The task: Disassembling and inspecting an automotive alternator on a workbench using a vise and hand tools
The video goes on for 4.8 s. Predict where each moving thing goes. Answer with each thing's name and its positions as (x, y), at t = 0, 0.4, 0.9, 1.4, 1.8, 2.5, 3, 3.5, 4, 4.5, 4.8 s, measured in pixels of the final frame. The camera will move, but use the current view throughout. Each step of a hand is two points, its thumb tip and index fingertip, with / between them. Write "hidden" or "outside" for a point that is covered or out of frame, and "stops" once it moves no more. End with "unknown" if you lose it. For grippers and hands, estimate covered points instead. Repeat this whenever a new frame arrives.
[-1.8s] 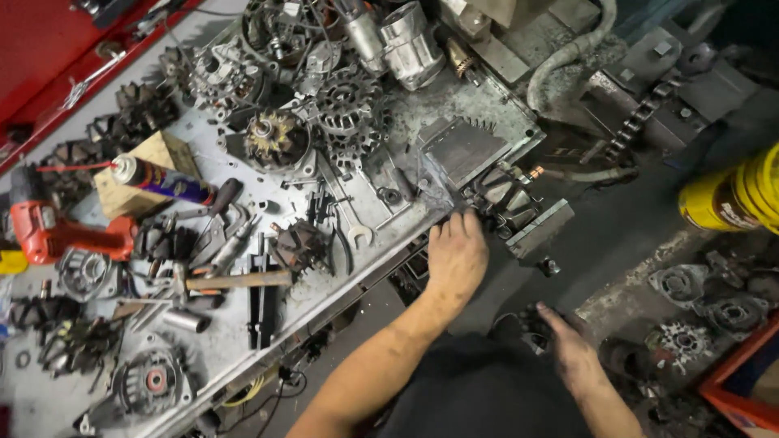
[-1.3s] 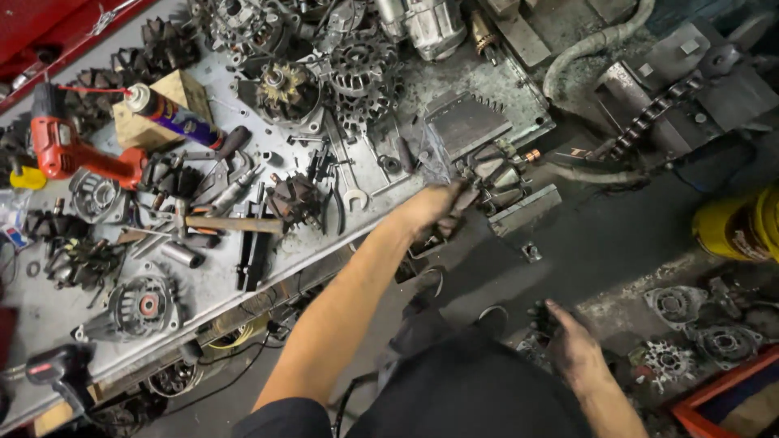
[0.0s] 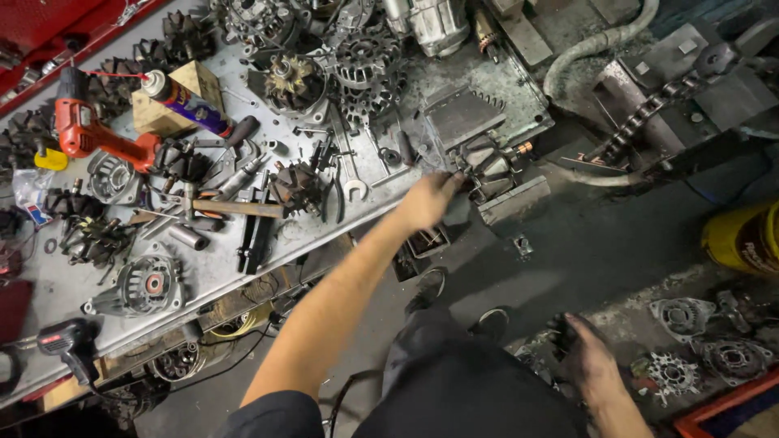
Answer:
dark strip of emery cloth: (459, 183) (458, 188) (458, 193) (458, 186) (469, 180) (457, 175) (463, 186) (458, 180) (456, 186) (466, 187) (448, 171)
left hand: (454, 179)/(459, 189) (463, 187)/(452, 197) (459, 194)/(450, 200) (464, 185)/(454, 202) (469, 195)/(461, 194) (466, 186)/(454, 183) (459, 202)/(458, 177) (471, 187)/(459, 203) (453, 217)/(463, 184) (471, 175)/(476, 195) (460, 170)/(444, 169)
right hand: (567, 314)/(560, 313) (542, 303)/(535, 304) (518, 295)/(509, 298) (500, 331)/(506, 305) (498, 313)/(498, 315) (517, 314)/(510, 317) (549, 309)/(536, 313) (560, 317)/(555, 320) (561, 319)/(574, 332) (562, 317)/(562, 327) (552, 312)/(547, 313)

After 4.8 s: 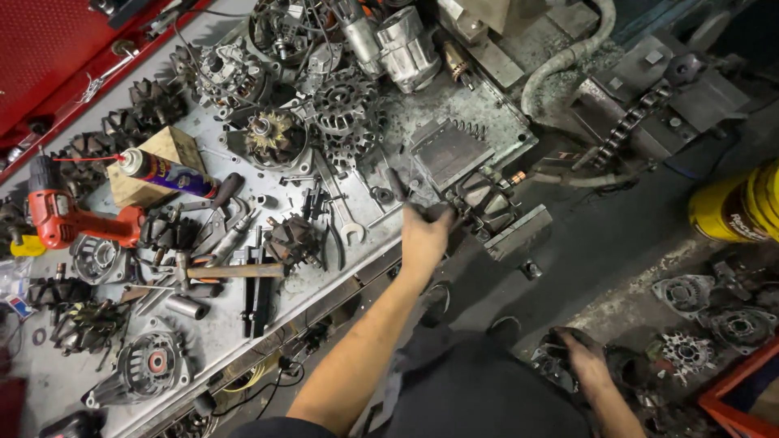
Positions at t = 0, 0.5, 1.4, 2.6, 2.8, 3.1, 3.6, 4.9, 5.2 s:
dark strip of emery cloth: (436, 213) (449, 216) (448, 214) (459, 217) (465, 216) (456, 214) (442, 218) (438, 220) (432, 221)
left hand: (448, 211)/(431, 211) (450, 238)/(442, 210) (458, 243)/(450, 229) (467, 227)/(457, 229) (461, 233)/(454, 220) (468, 220)/(464, 215) (465, 225)/(453, 215) (445, 214)/(446, 230) (439, 216)/(442, 228)
right hand: (558, 331)/(553, 332) (559, 337)/(559, 341) (540, 336)/(531, 341) (524, 356)/(524, 357) (526, 351)/(518, 353) (523, 346)/(516, 346) (526, 350)/(525, 353) (572, 350)/(572, 353) (572, 349)/(572, 358)

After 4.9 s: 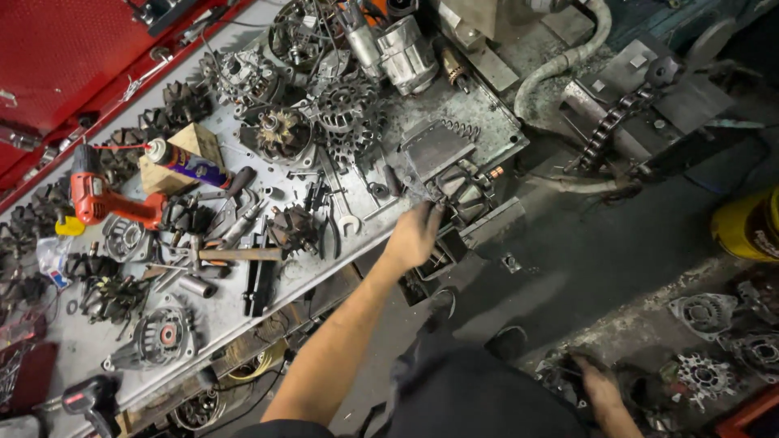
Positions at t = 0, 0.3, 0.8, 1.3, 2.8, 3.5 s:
dark strip of emery cloth: (432, 211) (428, 213) (432, 213) (417, 217) (428, 158) (423, 186)
left hand: (438, 205)/(440, 221) (434, 207)/(438, 220) (440, 207)/(443, 213) (433, 214)/(438, 216) (443, 156)/(438, 153) (446, 166)/(447, 176)
right hand: (577, 355)/(578, 358) (575, 353)/(577, 363) (557, 349)/(567, 358) (534, 364)/(542, 372) (563, 263)/(564, 246) (539, 273)/(537, 261)

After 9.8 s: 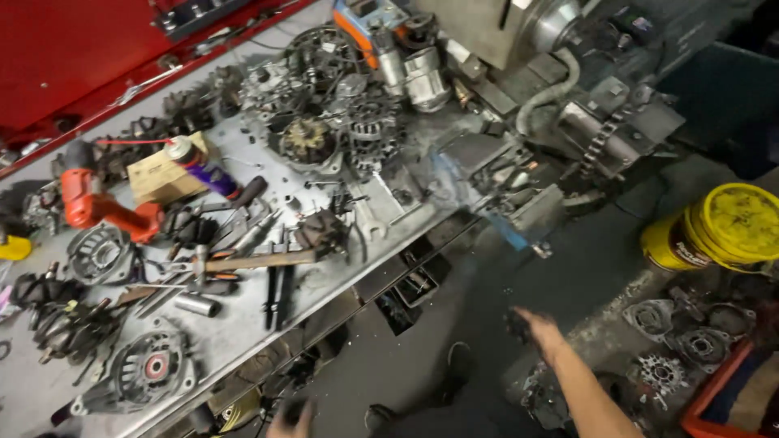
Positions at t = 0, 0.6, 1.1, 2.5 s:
dark strip of emery cloth: hidden (488, 197) (485, 190) (478, 184)
steel vise handle: (540, 251) (566, 240) (558, 258) (548, 265)
right hand: (516, 309)/(515, 312) (578, 238)/(567, 240) (558, 281)/(572, 268) (581, 284)/(572, 285)

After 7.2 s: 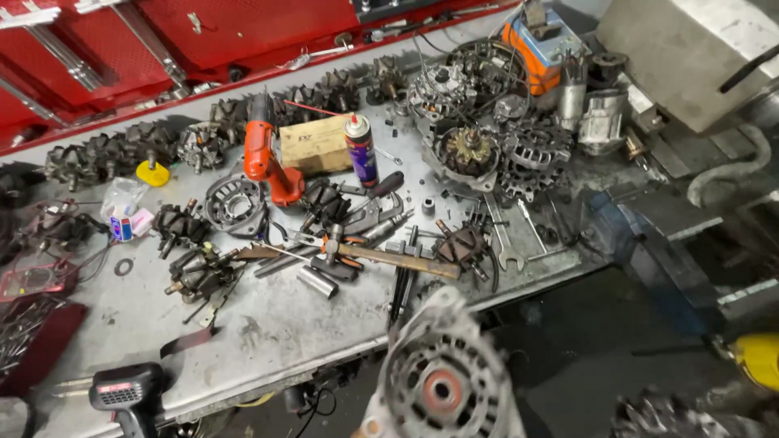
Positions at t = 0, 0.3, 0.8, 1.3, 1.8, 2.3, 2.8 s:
claw-pole alternator rotor: hidden (634, 417) (545, 395) (519, 416) (516, 411) (511, 418) (519, 417)
aluminum alternator housing with red bearing: (442, 377) (489, 380) (500, 389) (489, 403) (483, 398) (485, 398) (490, 403)
left hand: (428, 287)/(445, 286) (462, 312)/(488, 314) (477, 328)/(506, 341) (488, 322)/(523, 334) (479, 323)/(518, 335) (466, 340)/(512, 351) (476, 340)/(475, 353)

